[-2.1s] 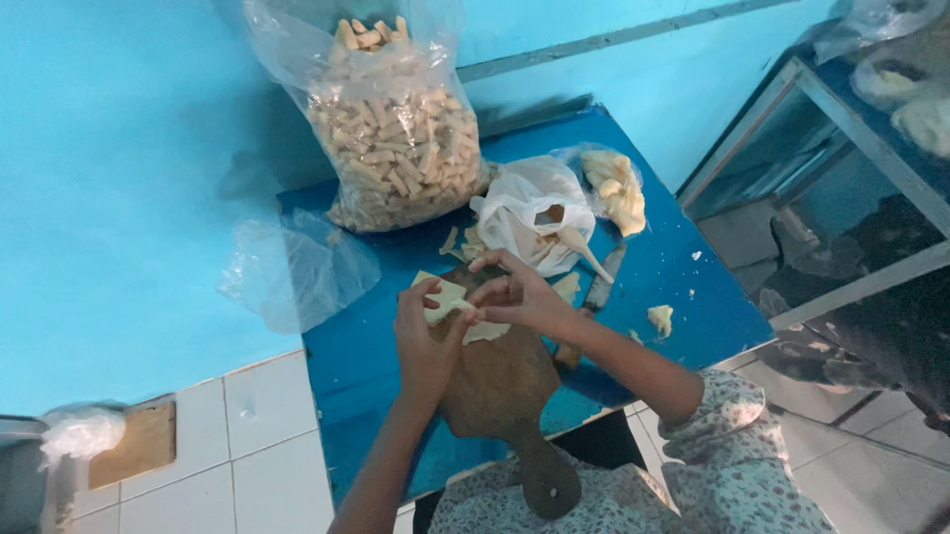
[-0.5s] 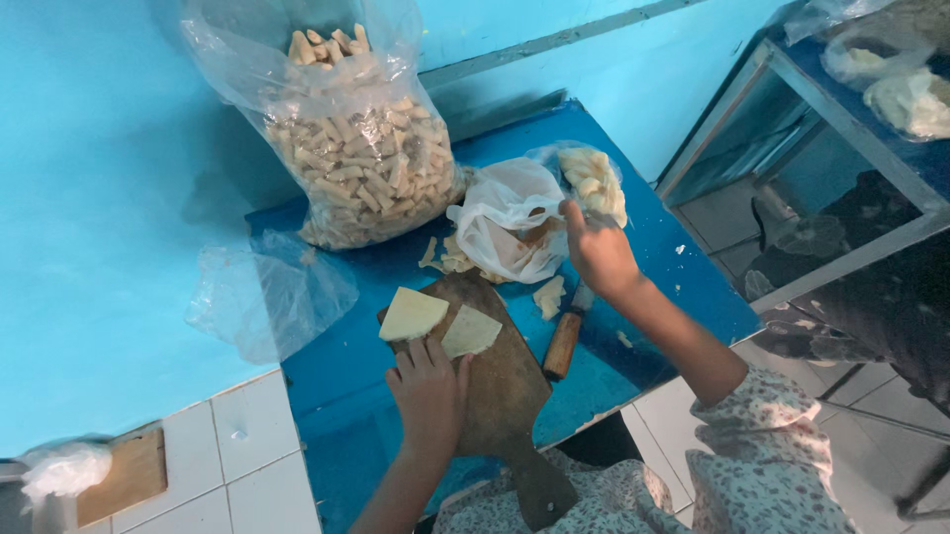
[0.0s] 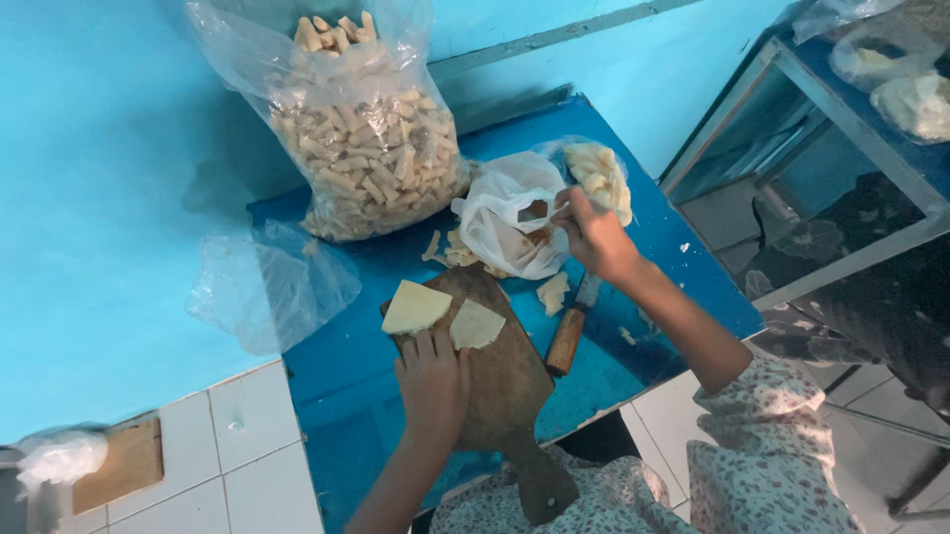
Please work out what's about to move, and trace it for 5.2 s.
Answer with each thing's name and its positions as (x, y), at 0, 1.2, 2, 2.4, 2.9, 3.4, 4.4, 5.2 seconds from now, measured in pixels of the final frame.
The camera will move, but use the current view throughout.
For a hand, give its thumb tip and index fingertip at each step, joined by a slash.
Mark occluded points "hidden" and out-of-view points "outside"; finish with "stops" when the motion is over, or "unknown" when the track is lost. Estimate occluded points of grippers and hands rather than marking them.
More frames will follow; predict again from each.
left hand: (466, 353)/(442, 338) (455, 332)/(444, 322) (466, 345)/(463, 339) (469, 346)/(465, 339) (468, 344)/(466, 322) (471, 360)/(462, 337) (456, 337)/(457, 329) (458, 346)/(459, 332)
right hand: (562, 220)/(561, 200) (515, 327)/(519, 315) (520, 289)/(523, 261) (497, 324)/(491, 295) (479, 342)/(480, 303) (490, 345)/(476, 324) (473, 331)/(465, 296) (472, 336)/(466, 303)

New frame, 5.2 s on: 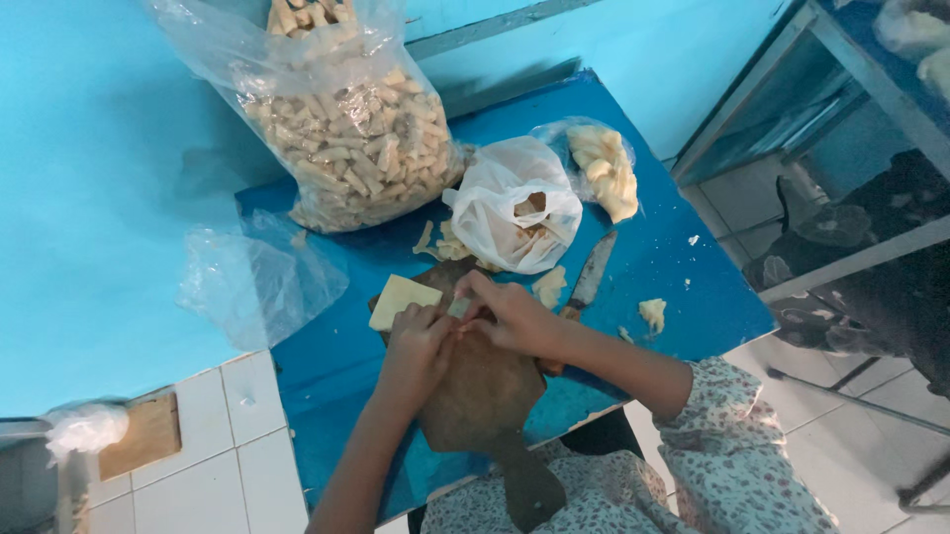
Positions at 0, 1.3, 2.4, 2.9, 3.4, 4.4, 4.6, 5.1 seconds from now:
stack of pale yellow pastry wrappers: (402, 300) (402, 300) (402, 300) (402, 300) (402, 300) (417, 297) (399, 294) (427, 292)
pastry wrapper with brown filling: (460, 311) (463, 310) (457, 300) (457, 298) (457, 285) outside hidden hidden
left hand: (456, 335)/(457, 322) (455, 325)/(453, 307) (458, 318)/(451, 304) (453, 309)/(454, 296) (393, 273)/(387, 261) (428, 278)/(406, 257) (428, 266)/(419, 257) (441, 288)/(436, 279)
right hand: (470, 326)/(464, 293) (482, 331)/(465, 310) (475, 317)/(458, 291) (472, 312)/(457, 287) (474, 292)/(447, 274) (388, 42)/outside (417, 271)/(412, 231) (463, 325)/(472, 289)

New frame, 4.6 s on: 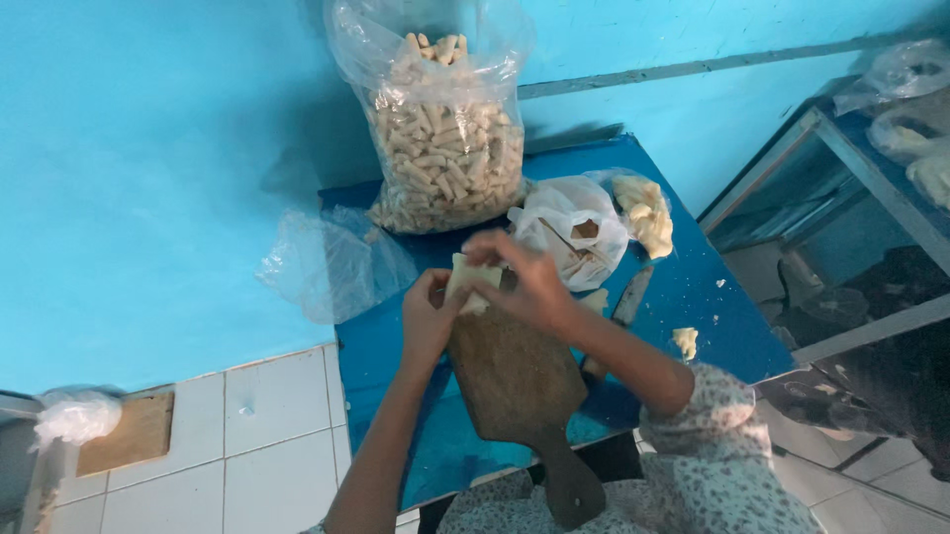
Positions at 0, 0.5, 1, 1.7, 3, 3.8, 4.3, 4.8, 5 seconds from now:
stack of pale yellow pastry wrappers: (473, 282) (494, 286) (494, 287) (495, 291) (487, 308) (513, 387) (463, 407) (447, 407) (447, 407)
thin pastry wrapper sheet: hidden hidden hidden hidden hidden hidden (552, 393) (543, 414) (567, 385)
thin pastry wrapper sheet: hidden hidden hidden hidden hidden hidden hidden (514, 410) (475, 406)
left hand: (472, 282)/(463, 273) (482, 302)/(477, 295) (489, 311)/(481, 303) (493, 317)/(482, 306) (470, 315)/(466, 307) (511, 419)/(507, 397) (456, 422)/(440, 399) (493, 413)/(493, 414) (440, 411)/(443, 414)
right hand: (469, 279)/(473, 241) (501, 337)/(518, 302) (503, 336)/(524, 300) (513, 333)/(523, 289) (515, 346)/(530, 313) (536, 407)/(540, 370) (569, 398)/(585, 368) (567, 400)/(573, 369) (593, 378)/(606, 354)

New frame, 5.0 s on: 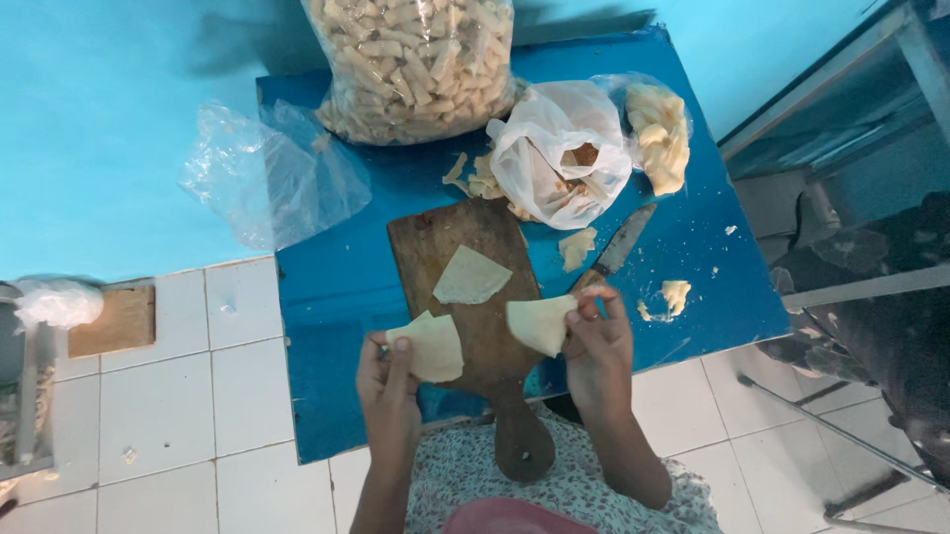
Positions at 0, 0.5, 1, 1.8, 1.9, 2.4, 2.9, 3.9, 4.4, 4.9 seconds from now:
thin pastry wrapper sheet: (540, 322) (479, 318) (480, 308) (470, 293) (473, 286) (472, 269) stops
thin pastry wrapper sheet: (430, 349) (490, 361) (490, 361) (490, 361) (490, 361) (490, 361) (490, 361) (493, 358) (499, 363) (499, 366)
left hand: (403, 340)/(408, 341) (474, 326)/(465, 325) (459, 310)/(449, 293) (452, 284)/(441, 271) (450, 280)/(439, 267) (449, 273)/(437, 250) (442, 289)/(433, 264) (477, 348)/(470, 335) (483, 360)/(479, 339) (498, 374)/(481, 345)
right hand: (568, 318)/(586, 294) (493, 320)/(509, 265) (465, 250)/(449, 216) (477, 285)/(465, 243) (479, 277)/(469, 227) (482, 258)/(464, 221) (469, 267)/(474, 214) (499, 341)/(503, 300) (506, 369)/(529, 318) (512, 372)/(529, 324)

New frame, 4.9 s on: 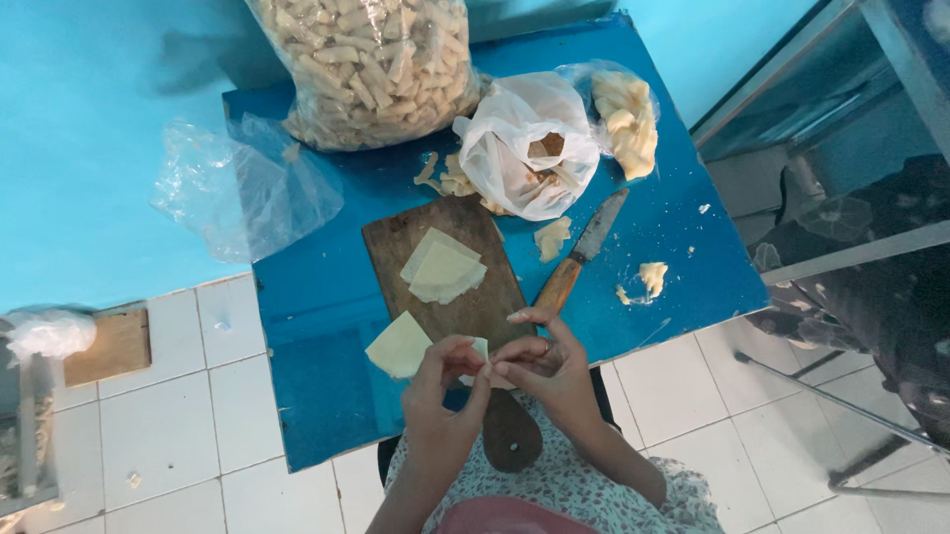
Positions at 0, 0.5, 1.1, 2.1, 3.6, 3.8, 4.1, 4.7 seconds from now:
thin pastry wrapper sheet: (482, 360) (485, 361) (481, 349) (479, 344) (495, 347) (480, 346) (479, 354) (456, 298)
left hand: (487, 370)/(469, 342) (493, 376)/(473, 344) (485, 371)/(457, 338) (457, 331)/(431, 289) (494, 362)/(490, 331) (468, 347)/(468, 328) (488, 362)/(456, 310) (442, 312)/(412, 265)
right hand: (502, 367)/(516, 318) (504, 368)/(514, 320) (498, 363)/(516, 321) (482, 331)/(483, 273) (514, 325)/(522, 259) (509, 352)/(500, 275) (489, 349)/(487, 291) (472, 294)/(485, 237)

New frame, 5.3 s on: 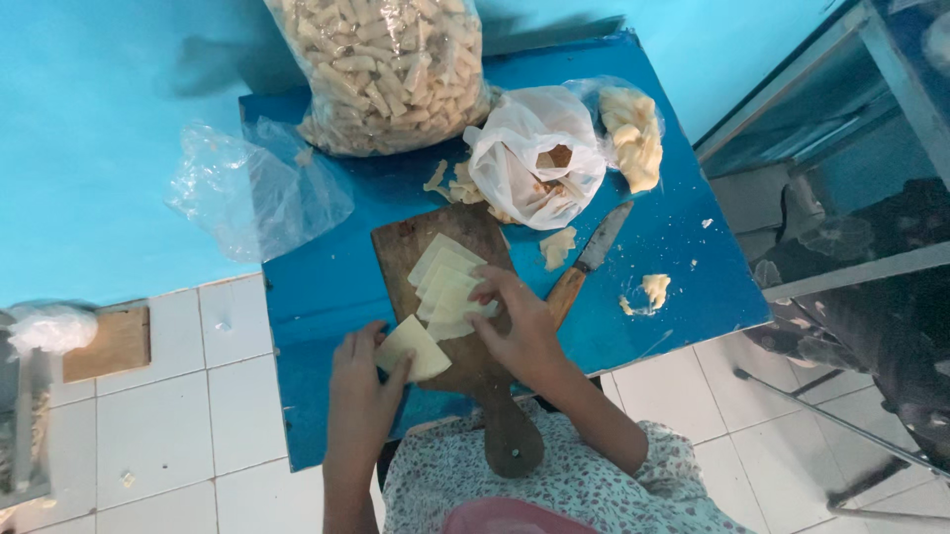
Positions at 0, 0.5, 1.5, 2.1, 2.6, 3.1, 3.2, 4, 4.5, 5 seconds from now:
stack of pale yellow pastry wrappers: (414, 350) (417, 372) (390, 370) (359, 360) stops
thin pastry wrapper sheet: hidden hidden (475, 349) (476, 350) (473, 339) (408, 347) (393, 338) (467, 312) (460, 317) (460, 319)
thin pastry wrapper sheet: hidden hidden hidden hidden hidden (511, 328) (519, 328) (479, 373) (479, 373) (485, 366)
left hand: (408, 351)/(383, 324) (422, 380)/(420, 366) (386, 368)/(380, 366) (472, 374)/(461, 365) (460, 364)/(459, 358) (361, 349)/(383, 344) (350, 350)/(373, 344) (457, 329)/(442, 310) (441, 344)/(423, 327) (483, 374)/(474, 360)
right hand: (469, 320)/(473, 274) (443, 393)/(460, 328) (495, 348)/(509, 300) (483, 390)/(504, 313) (478, 375)/(503, 324) (543, 330)/(567, 300) (545, 334)/(572, 307) (483, 307)/(491, 266) (479, 329)/(491, 291) (492, 368)/(492, 328)

